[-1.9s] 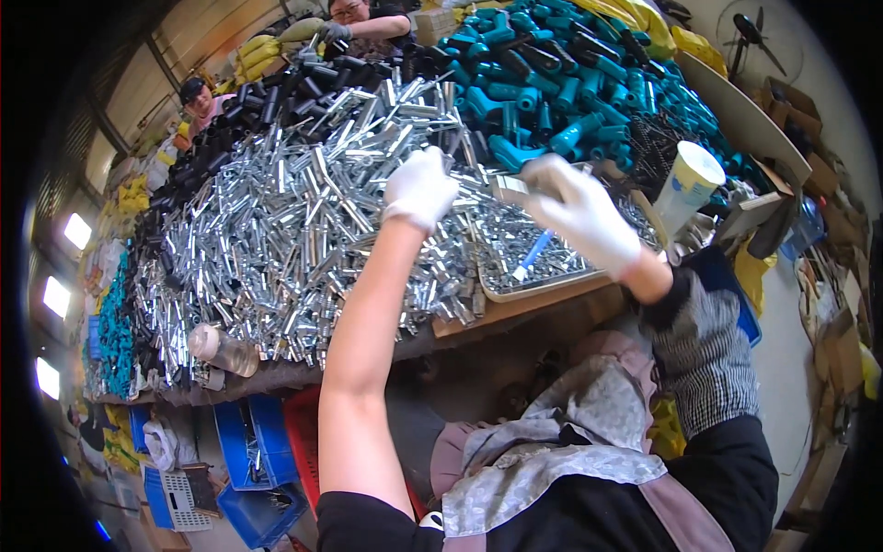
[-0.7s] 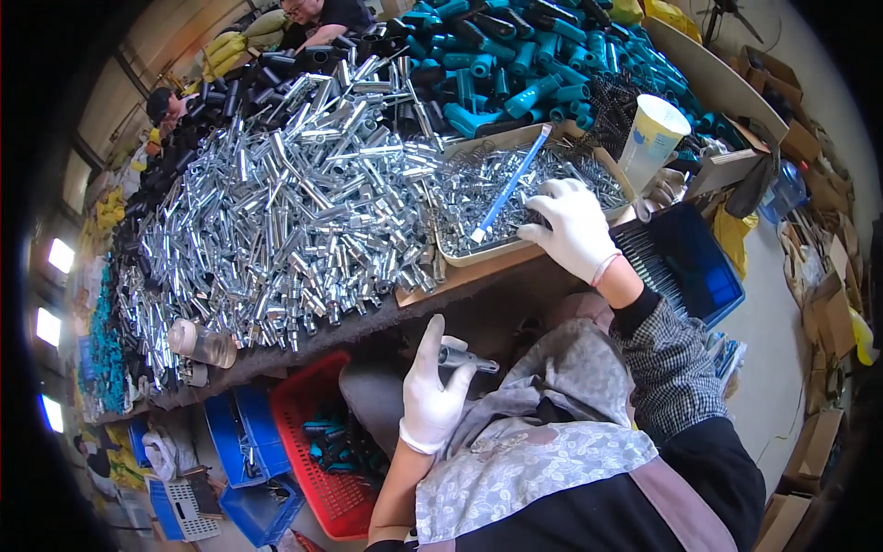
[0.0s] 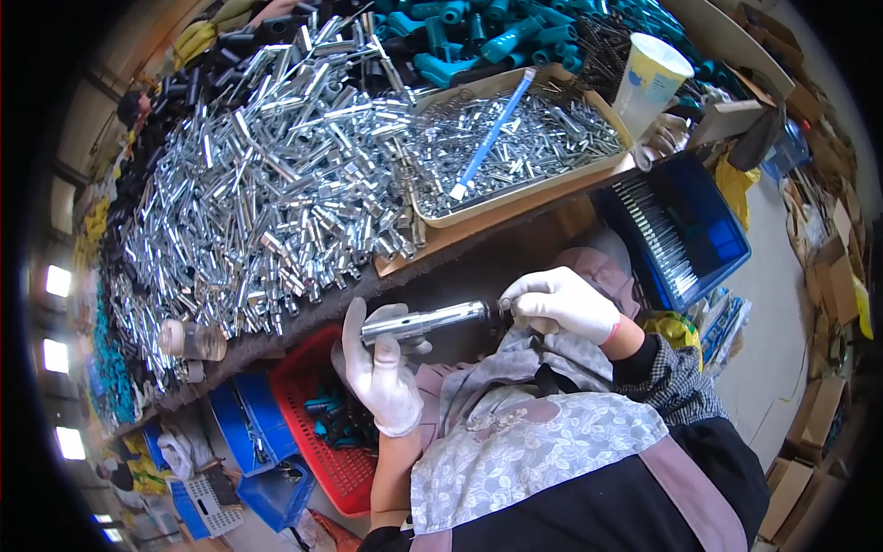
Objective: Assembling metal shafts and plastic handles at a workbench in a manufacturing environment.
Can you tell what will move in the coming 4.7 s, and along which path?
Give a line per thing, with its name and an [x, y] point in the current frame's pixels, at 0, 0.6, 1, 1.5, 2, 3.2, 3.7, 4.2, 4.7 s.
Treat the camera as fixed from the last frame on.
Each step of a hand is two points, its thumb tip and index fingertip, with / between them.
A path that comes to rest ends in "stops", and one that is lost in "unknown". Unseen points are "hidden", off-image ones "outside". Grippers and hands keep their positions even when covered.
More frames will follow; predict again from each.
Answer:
slotted steel tube shaft: [422, 322] [496, 334] [497, 341] [496, 342] [484, 333] [423, 340] [457, 357] [457, 354] [456, 349]
short wire coil spring: [497, 310] [512, 318] [521, 323] [514, 316] [507, 309] [440, 295] [492, 325] hidden hidden
thin steel rod: hidden hidden hidden hidden [677, 226] [468, 328] [508, 310] hidden hidden
left hand: [383, 337]/[359, 299] [499, 355]/[493, 319] [494, 354]/[489, 333] [489, 358]/[482, 337] [482, 353]/[474, 331] [429, 354]/[411, 329] [464, 370]/[449, 344] [463, 373]/[449, 348] [458, 363]/[445, 341]
right hand: [514, 307]/[504, 308] [514, 339]/[495, 304] [606, 268]/[600, 256] [667, 269]/[663, 263] [668, 240]/[669, 235] [487, 321]/[483, 312] [504, 324]/[499, 311] [496, 324]/[489, 305] [500, 347]/[481, 322]

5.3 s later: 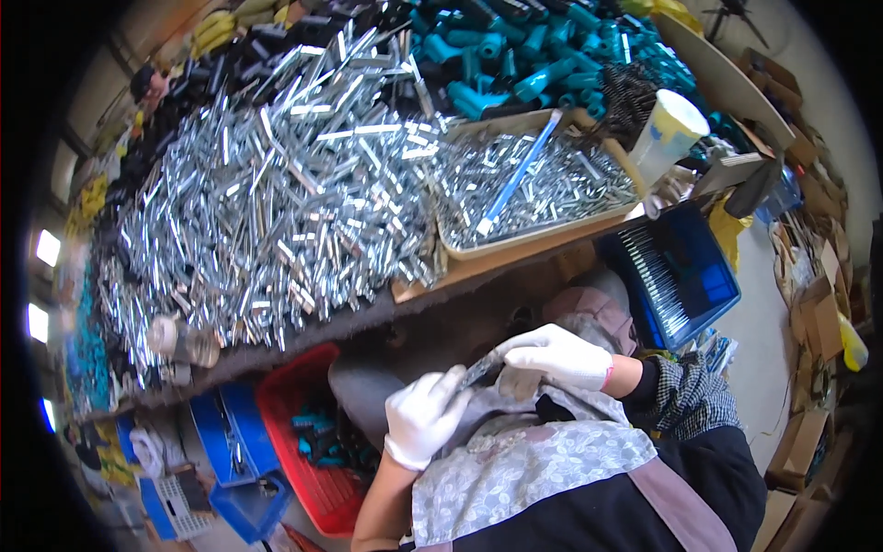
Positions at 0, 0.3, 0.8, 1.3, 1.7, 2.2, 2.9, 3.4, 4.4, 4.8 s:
slotted steel tube shaft: [473, 374] [453, 376] [449, 375] [449, 375] [444, 369] [460, 412] hidden hidden hidden hidden
short wire coil spring: hidden [482, 355] [478, 347] [477, 348] [478, 335] hidden hidden hidden hidden hidden
teal slotted plastic sleeve: hidden hidden [462, 42] [463, 16] [527, 324] [497, 388] [495, 412] [518, 377] [483, 393] [486, 401]
left hand: [467, 392]/[461, 372] [456, 390]/[447, 371] [454, 386]/[443, 369] [453, 387]/[442, 369] [451, 385]/[437, 360] [489, 421]/[477, 385] [514, 418]/[507, 382] [517, 400]/[506, 365] [499, 398]/[484, 372] [502, 405]/[485, 383]
right hand: [507, 359]/[492, 362] [528, 174]/[523, 175] [460, 73]/[468, 61] [452, 35]/[469, 21] [544, 332]/[533, 306] [513, 398]/[503, 372] [494, 410]/[479, 380] [557, 200]/[560, 201] [500, 388]/[496, 376] [499, 391]/[497, 377]

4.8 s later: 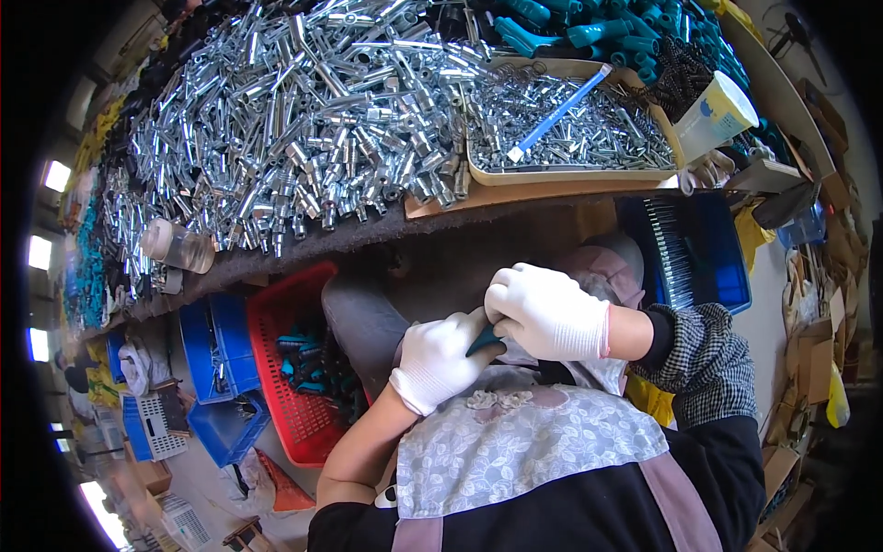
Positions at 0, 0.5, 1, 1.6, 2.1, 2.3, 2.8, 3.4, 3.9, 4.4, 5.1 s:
teal slotted plastic sleeve: [484, 341] [486, 348] [506, 314] [503, 316] [494, 314] [488, 322] [494, 318] [484, 316] [508, 308] [478, 268] [474, 267]
blue toothbrush: [560, 112] [560, 112] [560, 112] [583, 99] [563, 111] stops
left hand: [499, 348]/[486, 322] [495, 361]/[492, 327] [483, 338]/[489, 301] [486, 342]/[487, 304] [478, 340]/[474, 281] [484, 337]/[482, 264] [482, 340]/[480, 270] [488, 342]/[473, 282] [491, 341]/[486, 305] [466, 294]/[475, 268] [468, 300]/[467, 262]
right hand: [500, 333]/[500, 318] [502, 355]/[510, 334] [515, 270]/[519, 256] [537, 133]/[541, 131] [509, 251]/[502, 245] [492, 304]/[492, 297] [505, 336]/[489, 302] [507, 312]/[501, 294] [521, 152]/[529, 153] [490, 276]/[493, 268] [473, 282]/[473, 239]

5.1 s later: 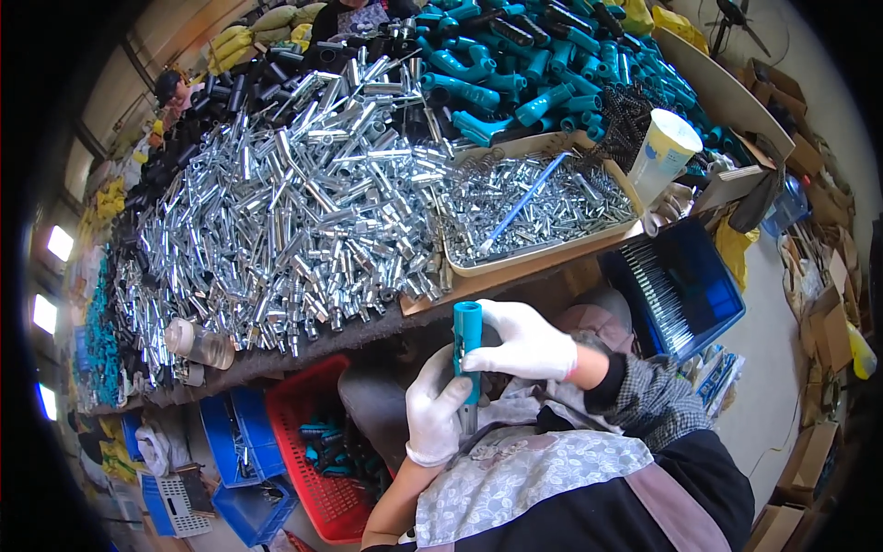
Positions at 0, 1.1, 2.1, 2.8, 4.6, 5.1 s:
slotted steel tube shaft: [468, 418] [457, 426] [446, 409] hidden hidden hidden
teal slotted plastic sleeve: [468, 349] [463, 358] [438, 339] [483, 373] hidden [506, 363]
blue toothbrush: [526, 199] [612, 121] [606, 130] stops
black grip sleeve: hidden hidden hidden [517, 316] [501, 374] [497, 379]
left hand: [466, 378]/[462, 345] [458, 383]/[459, 354] [424, 358]/[440, 339] [473, 397]/[477, 369] [502, 390]/[488, 352] [501, 391]/[489, 362]
right hand: [468, 363]/[464, 325] [591, 130]/[596, 131] [447, 99]/[460, 93] [541, 321]/[523, 295] [506, 382]/[479, 355] [600, 192]/[608, 190]

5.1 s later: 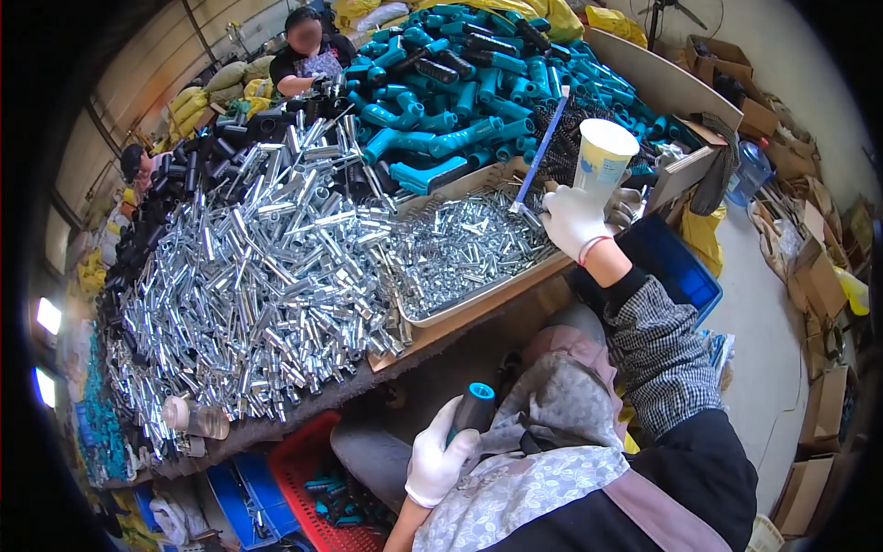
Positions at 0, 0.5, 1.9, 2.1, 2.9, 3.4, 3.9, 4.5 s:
teal slotted plastic sleeve: [476, 402] [459, 393] [414, 381] [412, 388] [420, 466] [428, 467] [397, 453] [410, 451]
black grip sleeve: [470, 418] [453, 410] [411, 405] [409, 412] [445, 445] [457, 449] [406, 433] [415, 435]
long black coil spring: hidden [550, 190] [417, 359] [413, 364] hidden hidden hidden hidden
teal pistol-grip handle: [428, 175] [428, 175] [421, 177] [413, 163] [495, 416] [505, 414] [439, 379] [423, 399]
left hand: [474, 429]/[462, 403] [456, 427]/[450, 397] [414, 428]/[406, 385] [413, 433]/[404, 392] [452, 471]/[436, 429] [454, 478]/[446, 433] [430, 454]/[415, 439] [434, 449]/[419, 440]
right hand: [545, 213]/[553, 209] [552, 191]/[547, 193] [443, 179]/[401, 163] [435, 176]/[400, 152] [501, 428]/[464, 417] [488, 429]/[465, 421] [487, 379]/[457, 368] [465, 423]/[436, 413]

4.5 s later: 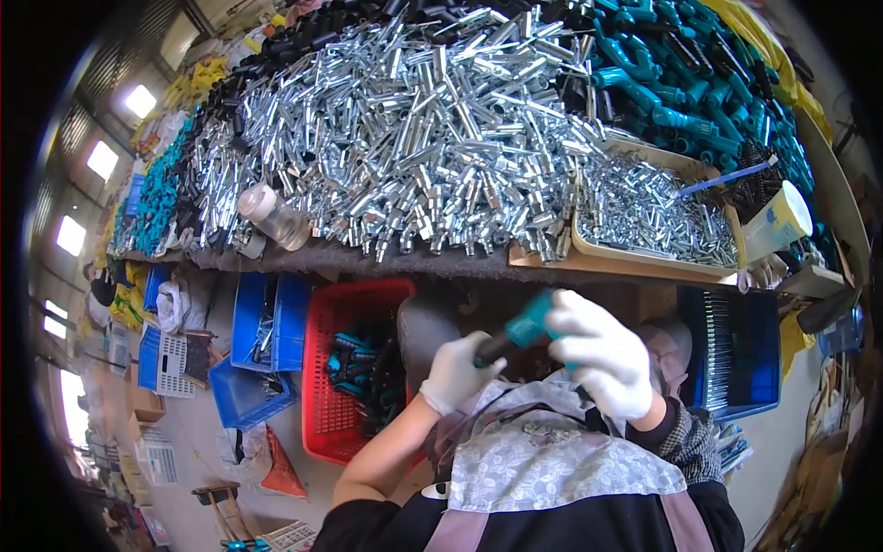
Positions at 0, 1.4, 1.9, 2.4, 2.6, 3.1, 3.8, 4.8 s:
slotted steel tube shaft: hidden [497, 328] [496, 328] [521, 348] [522, 366] [531, 361] [525, 336] [538, 353]
teal slotted plastic sleeve: [480, 359] [523, 352] [527, 343] [550, 359] hidden hidden hidden hidden
teal pistol-grip handle: [538, 317] [574, 408] [605, 358] [628, 367] [624, 375] [641, 367] [665, 363] [673, 363]
stepped steel nozzle tip: hidden hidden [436, 289] [488, 323] [501, 350] [505, 344] [490, 325] [511, 344]
left hand: [504, 370]/[495, 353] [379, 227]/[383, 212] [436, 286]/[432, 265] [499, 334]/[493, 316] [509, 371]/[516, 342] [514, 360]/[518, 337] [521, 371]/[521, 362] [518, 348]/[522, 341]
right hand: [600, 358]/[571, 334] [522, 369]/[514, 356] [512, 359]/[508, 317] [532, 370]/[527, 338] [535, 381]/[522, 373] [541, 376]/[533, 369] [535, 355]/[548, 343] [541, 375]/[549, 352]

